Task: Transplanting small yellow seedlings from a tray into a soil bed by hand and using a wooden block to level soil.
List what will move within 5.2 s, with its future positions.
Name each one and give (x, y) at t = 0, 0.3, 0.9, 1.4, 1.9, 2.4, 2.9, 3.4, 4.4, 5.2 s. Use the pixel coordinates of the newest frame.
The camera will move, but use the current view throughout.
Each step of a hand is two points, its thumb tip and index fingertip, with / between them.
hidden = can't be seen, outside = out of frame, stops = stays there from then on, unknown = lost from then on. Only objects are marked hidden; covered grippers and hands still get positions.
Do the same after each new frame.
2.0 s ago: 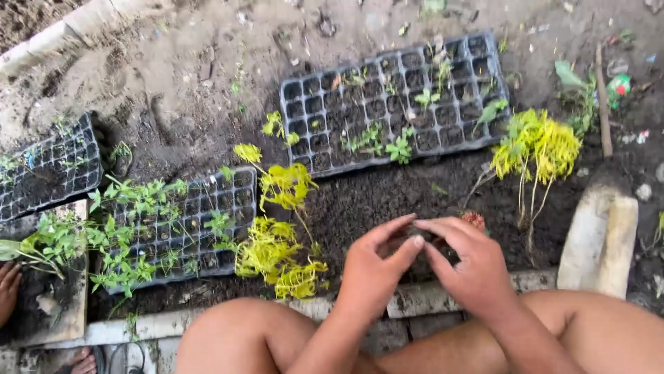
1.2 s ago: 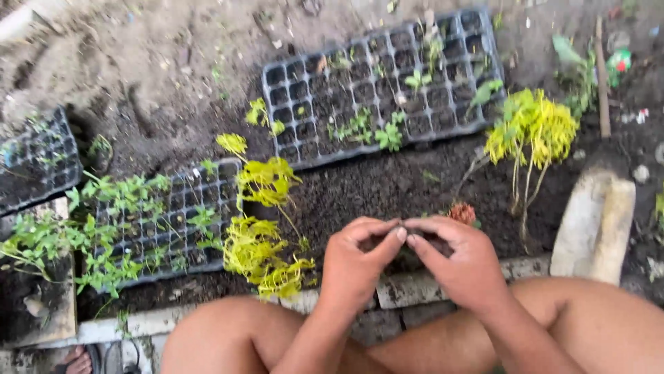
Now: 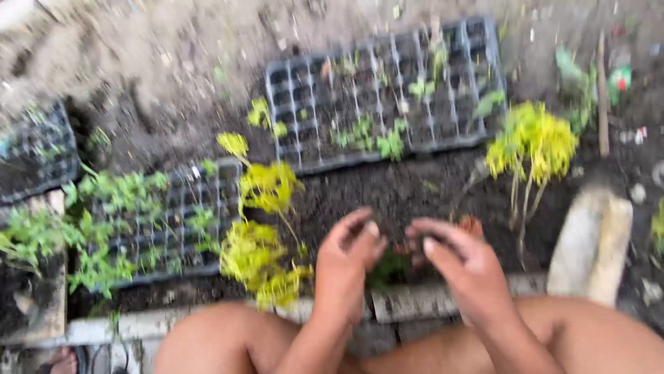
dark clump of soil: (417, 241) (400, 235) (399, 243) (404, 246) (459, 232) (476, 235) (439, 273) (440, 283) (462, 261) (441, 279)
left hand: (371, 232)/(369, 215) (386, 246)/(387, 230) (389, 252)/(392, 241) (390, 253)/(395, 243) (358, 228)/(361, 216) (382, 238)/(379, 221) (428, 287)/(435, 270) (434, 303)/(439, 291) (381, 265)/(379, 244) (377, 249)/(379, 233)
right hand: (432, 249)/(417, 228) (420, 245)/(410, 224) (404, 260)/(401, 240) (419, 253)/(412, 238) (466, 240)/(452, 217) (486, 234)/(480, 220) (459, 275)/(438, 257) (457, 284)/(436, 268) (470, 263)/(459, 248) (445, 285)/(440, 266)

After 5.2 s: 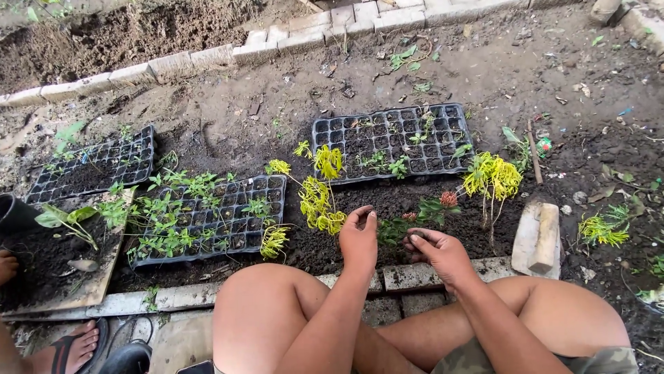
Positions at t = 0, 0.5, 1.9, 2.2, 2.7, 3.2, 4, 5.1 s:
dark clump of soil: (411, 238) (412, 234) (407, 221) (406, 219) (412, 215) (409, 217) (491, 181) hidden
left hand: (371, 215)/(371, 209) (377, 213)/(373, 208) (402, 219)/(395, 209) (404, 219)/(397, 208) (409, 218)/(402, 207) (407, 222)/(406, 213) (385, 199)/(381, 192) (415, 307)/(403, 288)
right hand: (413, 238)/(410, 233) (416, 232)/(410, 230) (416, 224)/(407, 217) (414, 219)/(409, 218) (423, 211)/(417, 213) (413, 214)/(409, 213) (495, 183)/(490, 177) (448, 254)/(467, 240)

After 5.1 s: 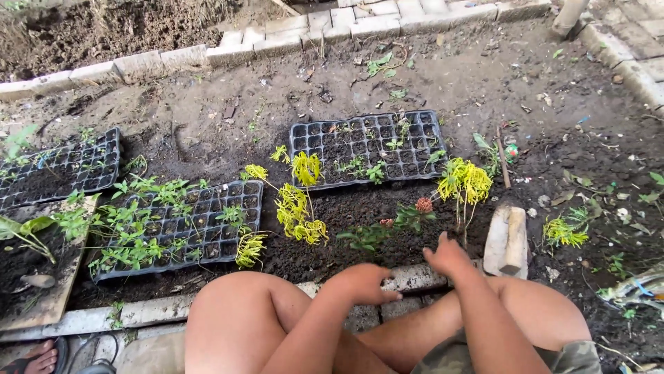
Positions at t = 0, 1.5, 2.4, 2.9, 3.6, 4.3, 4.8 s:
left hand: (397, 298)/(386, 280) (376, 275)/(353, 254) (378, 273)/(352, 251) (378, 273)/(352, 250) (379, 271)/(355, 248) stops
right hand: (428, 248)/(445, 236) (422, 251)/(439, 245) (419, 253)/(440, 261) (421, 255)/(441, 253) (431, 251)/(437, 250) (424, 227)/(426, 233) (406, 248)/(415, 241)

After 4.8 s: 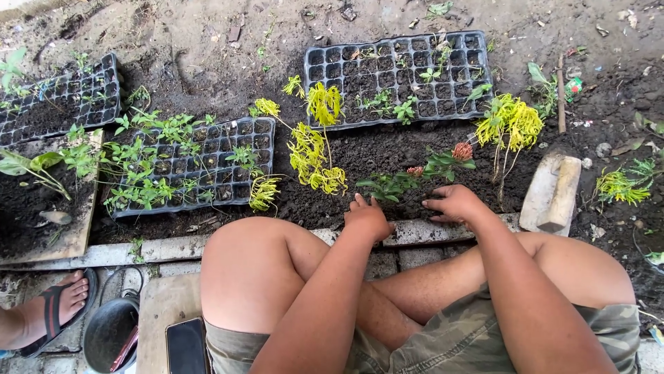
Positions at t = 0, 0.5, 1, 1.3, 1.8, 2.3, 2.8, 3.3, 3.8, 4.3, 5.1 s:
left hand: (394, 223)/(371, 200) (395, 225)/(369, 203) (405, 219)/(390, 224) (397, 215)/(391, 220) (372, 208)/(364, 215) (389, 211)/(374, 223) (393, 229)/(381, 227) (397, 236)/(386, 218) stops
right hand: (423, 204)/(434, 195) (426, 197)/(429, 192) (417, 206)/(415, 202) (410, 212)/(407, 206) (430, 207)/(430, 201) (412, 204)/(416, 200) (413, 206)/(414, 199) (425, 211)/(428, 202) (416, 229)/(414, 208) (410, 229)/(407, 209) (408, 232)/(406, 214)

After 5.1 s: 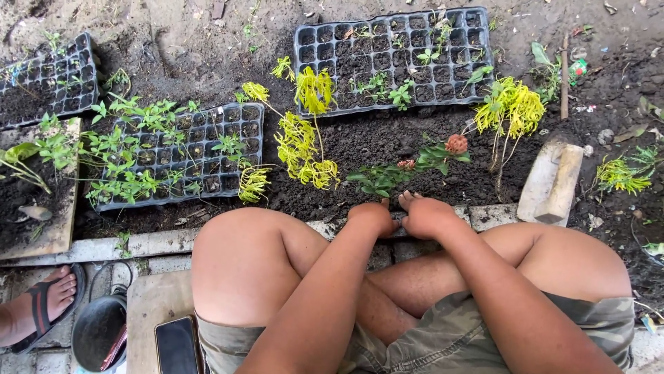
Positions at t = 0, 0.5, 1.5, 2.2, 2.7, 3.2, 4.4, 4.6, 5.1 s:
right hand: (405, 218)/(403, 199) (425, 201)/(426, 177) (420, 199)/(422, 191) (416, 201)/(420, 189) (416, 198)/(430, 188) (416, 202)/(422, 193) (416, 184)/(422, 186) (410, 177)/(419, 183) (402, 192)/(407, 194)

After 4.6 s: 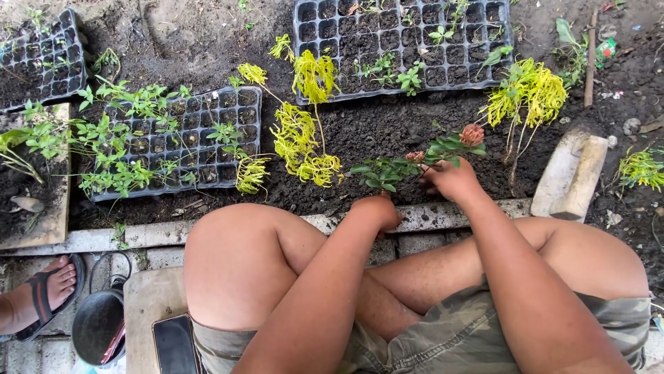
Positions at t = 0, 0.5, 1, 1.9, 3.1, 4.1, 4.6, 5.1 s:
left hand: (402, 218)/(380, 198) (403, 218)/(384, 199) (404, 217)/(386, 199) (402, 216)/(382, 205) (395, 197)/(371, 184) (407, 214)/(386, 187) (403, 211)/(382, 185) (401, 205)/(380, 186)
right hand: (420, 168)/(429, 173) (411, 184)/(416, 185) (419, 191)/(408, 183) (416, 193)/(424, 200) (460, 185)/(476, 173) (445, 183)/(458, 177) (446, 181)/(455, 176) (453, 188)/(454, 181)

